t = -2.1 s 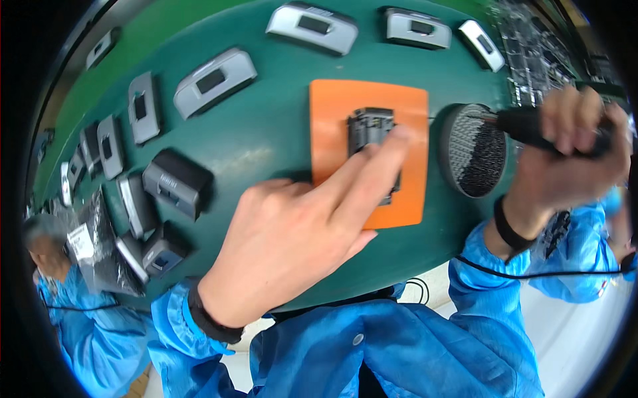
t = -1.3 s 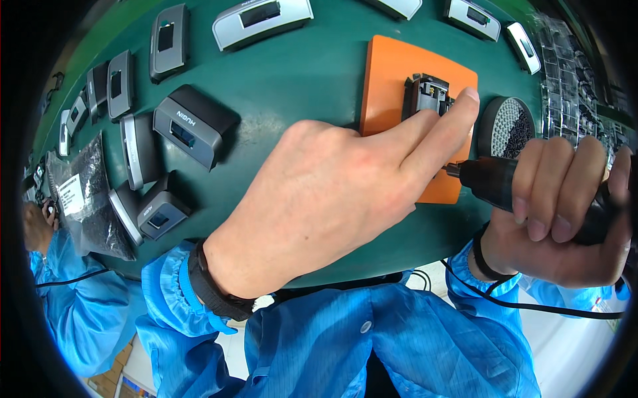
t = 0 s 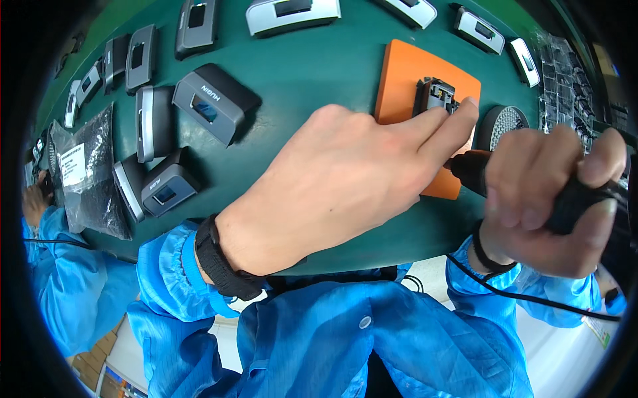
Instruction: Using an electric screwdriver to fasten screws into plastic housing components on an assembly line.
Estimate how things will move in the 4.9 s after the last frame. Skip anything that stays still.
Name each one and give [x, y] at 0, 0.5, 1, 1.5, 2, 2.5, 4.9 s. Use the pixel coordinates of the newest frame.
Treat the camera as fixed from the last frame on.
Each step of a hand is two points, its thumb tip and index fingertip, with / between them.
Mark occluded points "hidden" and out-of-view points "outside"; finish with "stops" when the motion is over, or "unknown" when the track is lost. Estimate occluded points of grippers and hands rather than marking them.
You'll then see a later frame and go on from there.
black electric screwdriver: [538, 191] [588, 148] [576, 139] [574, 136] [559, 182] [526, 174] [593, 209]
left hand: [389, 186]/[456, 111] [385, 206]/[398, 147] [382, 208]/[395, 145] [385, 208]/[404, 139] [389, 193]/[417, 134] [401, 186]/[413, 131] unknown
right hand: [604, 243]/[586, 172] [623, 155]/[611, 129] [616, 150]/[601, 121] [615, 142]/[598, 116] [631, 207]/[618, 186] [608, 194]/[582, 164] [605, 194]/[594, 186]

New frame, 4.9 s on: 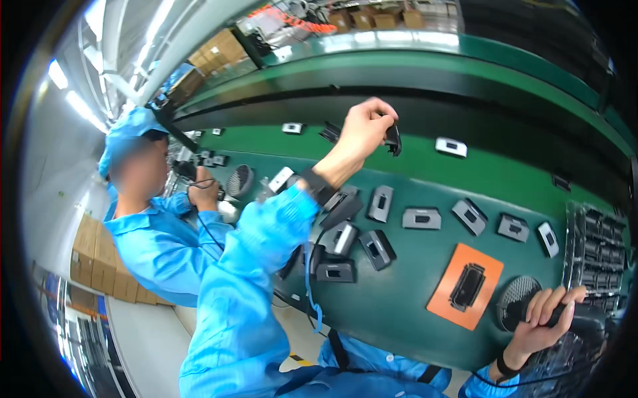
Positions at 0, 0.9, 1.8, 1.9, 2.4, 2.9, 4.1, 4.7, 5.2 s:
black electric screwdriver: [563, 316] [547, 310] [557, 308] [560, 312] [551, 293] [548, 291] [506, 264] [497, 261] [554, 267]
black and silver plastic housing: [451, 147] [476, 155] [464, 281] [467, 284] [463, 279] stops
left hand: [393, 121]/[396, 124] [466, 151]/[463, 134] [445, 273]/[450, 272] [442, 277]/[449, 275] [430, 318]/[447, 288] [432, 319]/[448, 290] [433, 305]/[445, 296] [435, 307]/[446, 296] [428, 320]/[450, 293]
right hand: [573, 301]/[565, 301] [567, 290]/[560, 292] [583, 302]/[575, 294] [589, 309]/[581, 299] [577, 282]/[565, 274] [572, 282]/[559, 273] [539, 252]/[524, 232] [524, 249]/[503, 245] [580, 255]/[568, 250]

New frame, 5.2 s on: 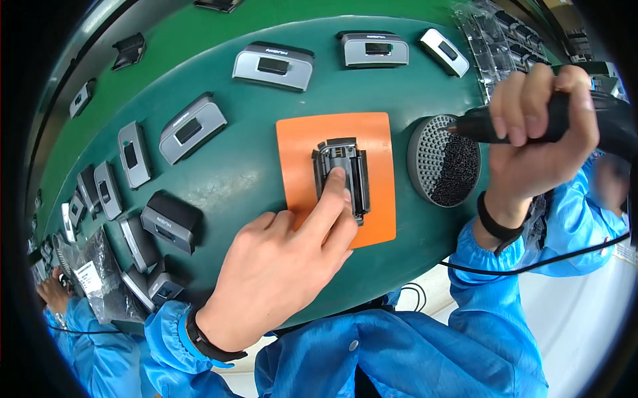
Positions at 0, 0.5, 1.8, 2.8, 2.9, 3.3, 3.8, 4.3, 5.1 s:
black electric screwdriver: [538, 121] [531, 116] [429, 141] [523, 137] [558, 129] [545, 125] [528, 117] [548, 149] [458, 206]
left hand: [329, 259]/[336, 207] [329, 259]/[332, 208] [330, 238]/[332, 217] [336, 245]/[336, 216] [335, 251]/[336, 215] [330, 257]/[332, 207] [334, 256]/[332, 203] [326, 263]/[337, 207] [323, 245]/[334, 207]
right hand: [590, 107]/[566, 92] [577, 98]/[550, 81] [563, 103]/[486, 62] [624, 137]/[595, 106] unknown

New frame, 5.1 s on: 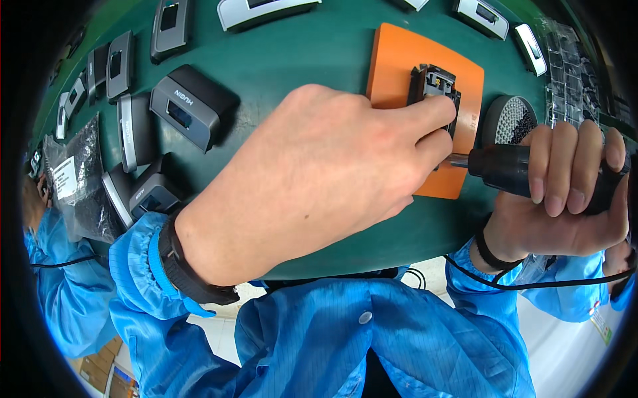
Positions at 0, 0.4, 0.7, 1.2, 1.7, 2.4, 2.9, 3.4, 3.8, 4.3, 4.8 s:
black electric screwdriver: [548, 174] [549, 177] [547, 183] [543, 195] [603, 208] [589, 178] [590, 178] [558, 195] [542, 184] [541, 188] [537, 195]
left hand: [371, 187]/[405, 142] [380, 187]/[406, 143] [381, 185]/[406, 143] [385, 183]/[410, 138] [378, 194]/[406, 140] [384, 201]/[407, 134] [375, 195]/[397, 134] [383, 190]/[410, 131] [390, 186]/[405, 131] [393, 189]/[411, 128] [400, 186]/[410, 123]
right hand: [626, 196]/[622, 173] [627, 209]/[619, 177] [627, 221]/[617, 188] [629, 235]/[620, 199] unknown

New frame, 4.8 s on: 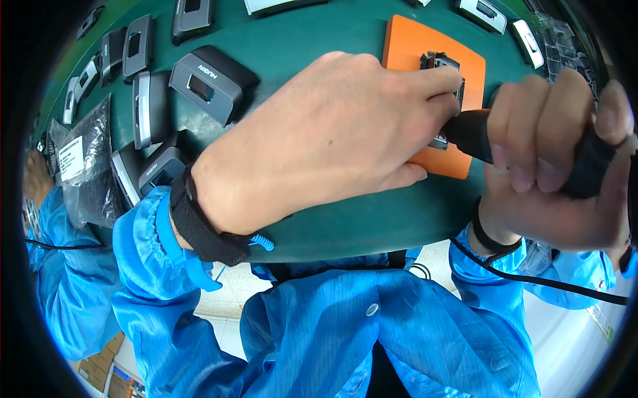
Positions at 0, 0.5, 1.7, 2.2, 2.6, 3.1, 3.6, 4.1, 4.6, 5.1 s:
black electric screwdriver: [538, 149] [566, 157] [581, 240] [568, 230] [573, 263] [570, 238] [571, 241] [598, 211] [592, 156] [592, 146]
black and silver plastic housing: hidden hidden outside outside outside [471, 96] [444, 103] [437, 101] [439, 95] [439, 95]
left hand: [409, 166]/[418, 106] [397, 140]/[407, 102] unknown

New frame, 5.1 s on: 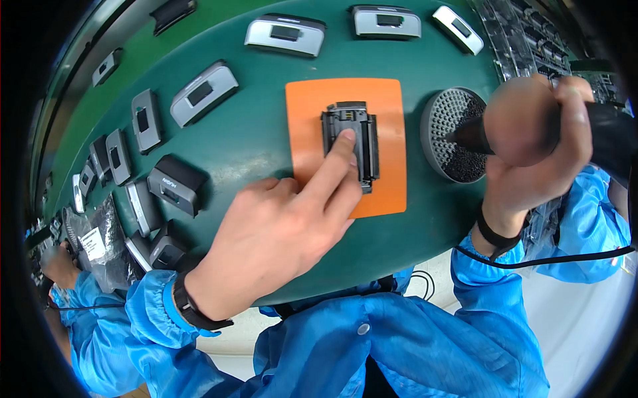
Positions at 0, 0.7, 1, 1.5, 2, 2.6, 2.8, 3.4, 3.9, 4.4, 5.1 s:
black electric screwdriver: [548, 134] [516, 115] [491, 103] [434, 83] [546, 129] [537, 128] [537, 132] hidden hidden hidden [557, 164]
left hand: [321, 226]/[337, 172] [324, 206]/[340, 182] [325, 206]/[340, 182] [329, 207]/[342, 181] [323, 228]/[339, 178] [324, 229]/[340, 176] [323, 228]/[341, 177] [334, 210]/[344, 179] [331, 210]/[343, 180] [330, 208]/[342, 181] [322, 224]/[336, 176]

